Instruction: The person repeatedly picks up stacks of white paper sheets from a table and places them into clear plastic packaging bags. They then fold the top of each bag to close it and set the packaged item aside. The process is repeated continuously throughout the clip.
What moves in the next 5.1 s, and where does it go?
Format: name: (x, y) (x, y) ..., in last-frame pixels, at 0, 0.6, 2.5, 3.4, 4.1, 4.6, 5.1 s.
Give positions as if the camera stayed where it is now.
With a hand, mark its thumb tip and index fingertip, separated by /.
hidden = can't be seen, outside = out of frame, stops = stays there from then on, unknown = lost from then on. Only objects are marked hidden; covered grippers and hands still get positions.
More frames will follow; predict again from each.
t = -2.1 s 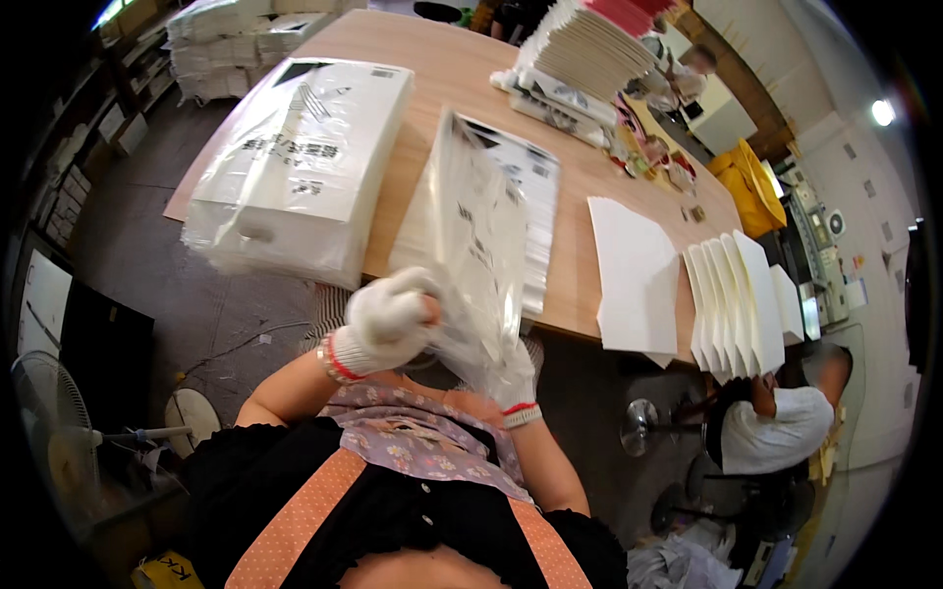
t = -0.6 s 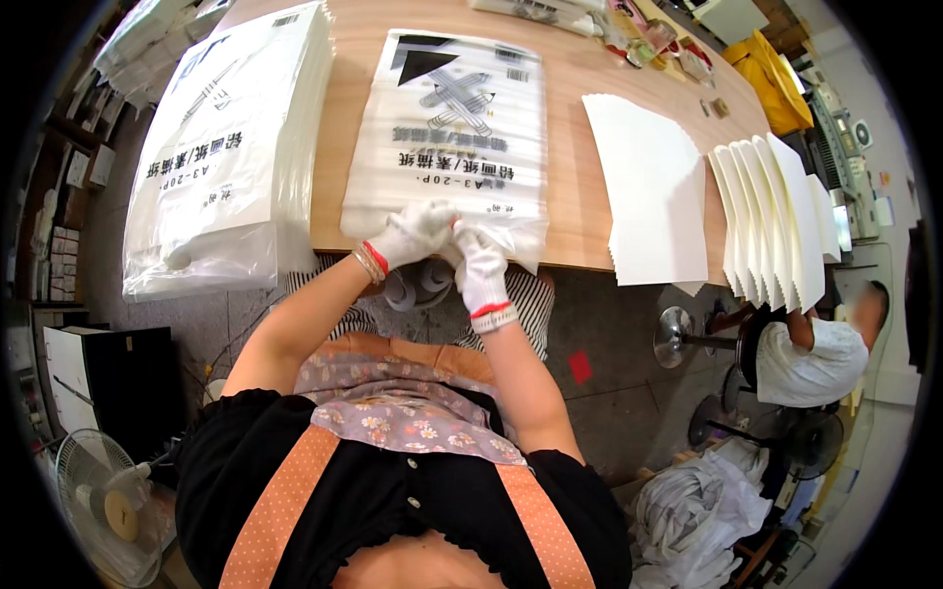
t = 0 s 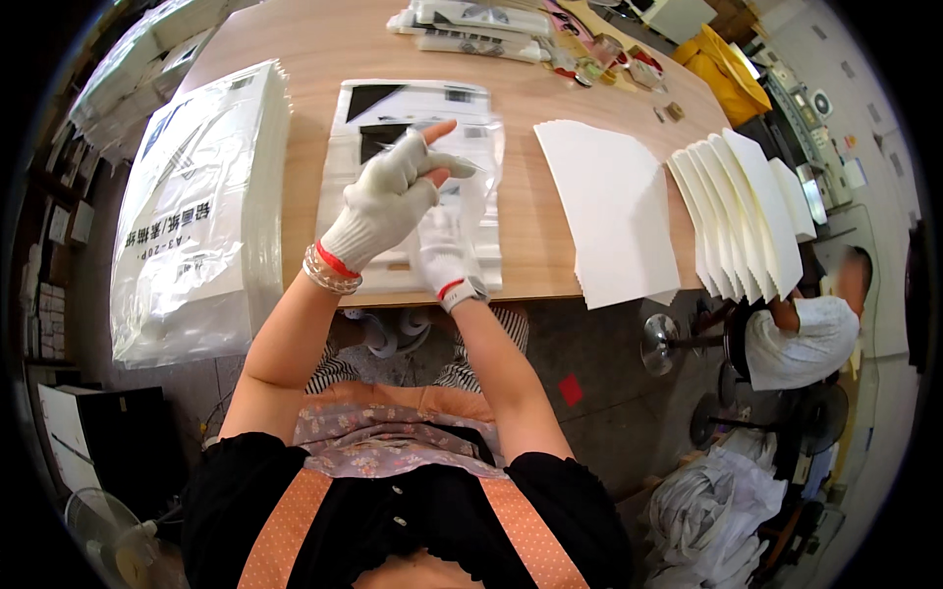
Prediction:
clear printed plastic bag: (420, 177) (455, 228) (416, 195) (433, 262) (186, 219) stops
stack of white paper sheets: (611, 209) (608, 215) (418, 302) (434, 274) hidden hidden hidden
clear printed plastic bag: hidden hidden hidden (199, 300) (199, 300) (332, 213) (389, 179)
left hand: (441, 180)/(449, 139) (481, 337)/(497, 330) (348, 254)/(357, 244) (376, 389)/(373, 389) (200, 347)/(199, 340) (406, 261)/(401, 256) (367, 166)/(376, 174)
right hand: (429, 222)/(425, 212) (599, 283)/(616, 265) (505, 261)/(519, 232) (503, 366)/(505, 346) (317, 344)/(314, 339) (442, 354)/(436, 347) (455, 254)/(468, 236)

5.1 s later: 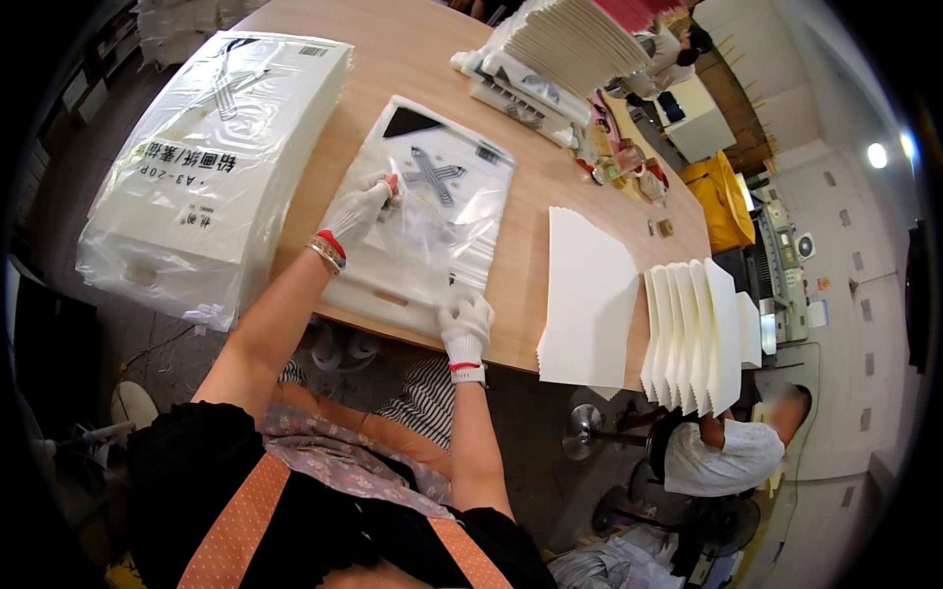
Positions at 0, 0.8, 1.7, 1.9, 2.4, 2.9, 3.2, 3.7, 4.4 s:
clear printed plastic bag: (427, 218) (423, 224) (423, 224) (423, 224) (445, 245) (440, 225) (417, 280) (402, 332) (192, 152)
stack of white paper sheets: (589, 300) (584, 309) (493, 354) (497, 364) (471, 350) (412, 306) (387, 351) (401, 333) (190, 141)
left hand: (400, 191)/(404, 202) (384, 253)/(398, 222) (438, 429)/(458, 387) (440, 365)/(448, 317) (505, 352)/(524, 332) (361, 256)/(370, 234) (308, 331)/(310, 322) (281, 414)/(286, 411) (93, 222)/(92, 213)
right hand: (442, 302)/(459, 291) (531, 371)/(567, 350) (490, 392)/(478, 372) (479, 394)/(485, 376) (479, 411)/(486, 393) (486, 317)/(509, 296) (450, 389)/(478, 359) (443, 470)/(451, 446) (251, 275)/(243, 274)

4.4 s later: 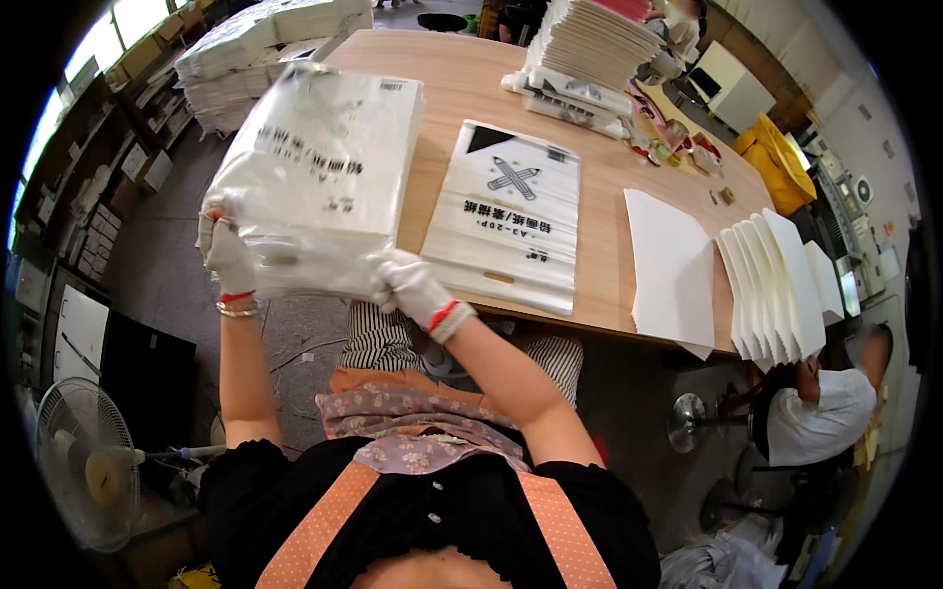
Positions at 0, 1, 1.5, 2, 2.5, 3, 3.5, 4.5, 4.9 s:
clear printed plastic bag: (505, 215) (526, 206) (536, 202) (547, 214) (547, 214) (547, 214) (525, 213) (530, 222) (508, 318)
stack of white paper sheets: (670, 268) (670, 268) (670, 268) (679, 273) (666, 294) (604, 320) (670, 305) (511, 317) (506, 336)
left hand: (224, 226)/(223, 218) (511, 263)/(502, 267) (537, 200)/(539, 188) (504, 212)/(510, 180) (578, 319)/(586, 318) (552, 381)/(569, 342) (558, 221)/(563, 199) (463, 242)/(466, 224) (412, 375)/(418, 364)
right hand: (384, 260)/(374, 263) (517, 274)/(507, 271) (504, 241)/(517, 226) (621, 333)/(655, 308) (627, 322)/(626, 319) (589, 352)/(583, 342) (624, 379)/(636, 365) (590, 287)/(602, 269) (562, 410)/(564, 403)

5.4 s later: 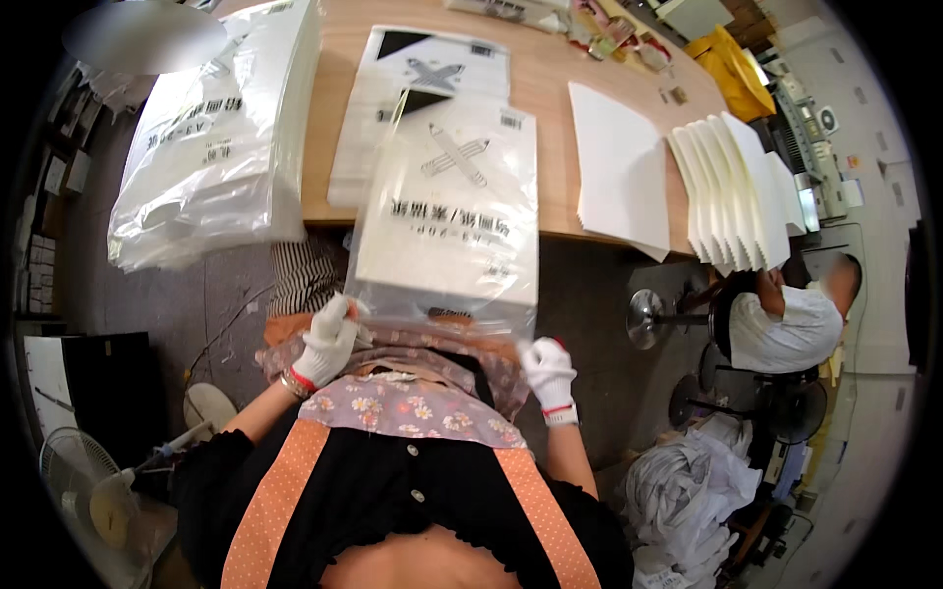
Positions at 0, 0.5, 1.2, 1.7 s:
clear printed plastic bag: (449, 214) (299, 95) (221, 125) (221, 125)
stack of white paper sheets: (451, 199) (302, 78) (226, 112) (226, 112)
clear printed plastic bag: (420, 77) (420, 77) (420, 77) (423, 108)
left hand: (351, 325)/(356, 321) (166, 228)/(193, 241) (400, 225)/(403, 212) (428, 174)/(424, 178)
right hand: (522, 347)/(532, 356) (410, 178)/(395, 173) (436, 267)/(431, 268) (444, 185)/(435, 185)

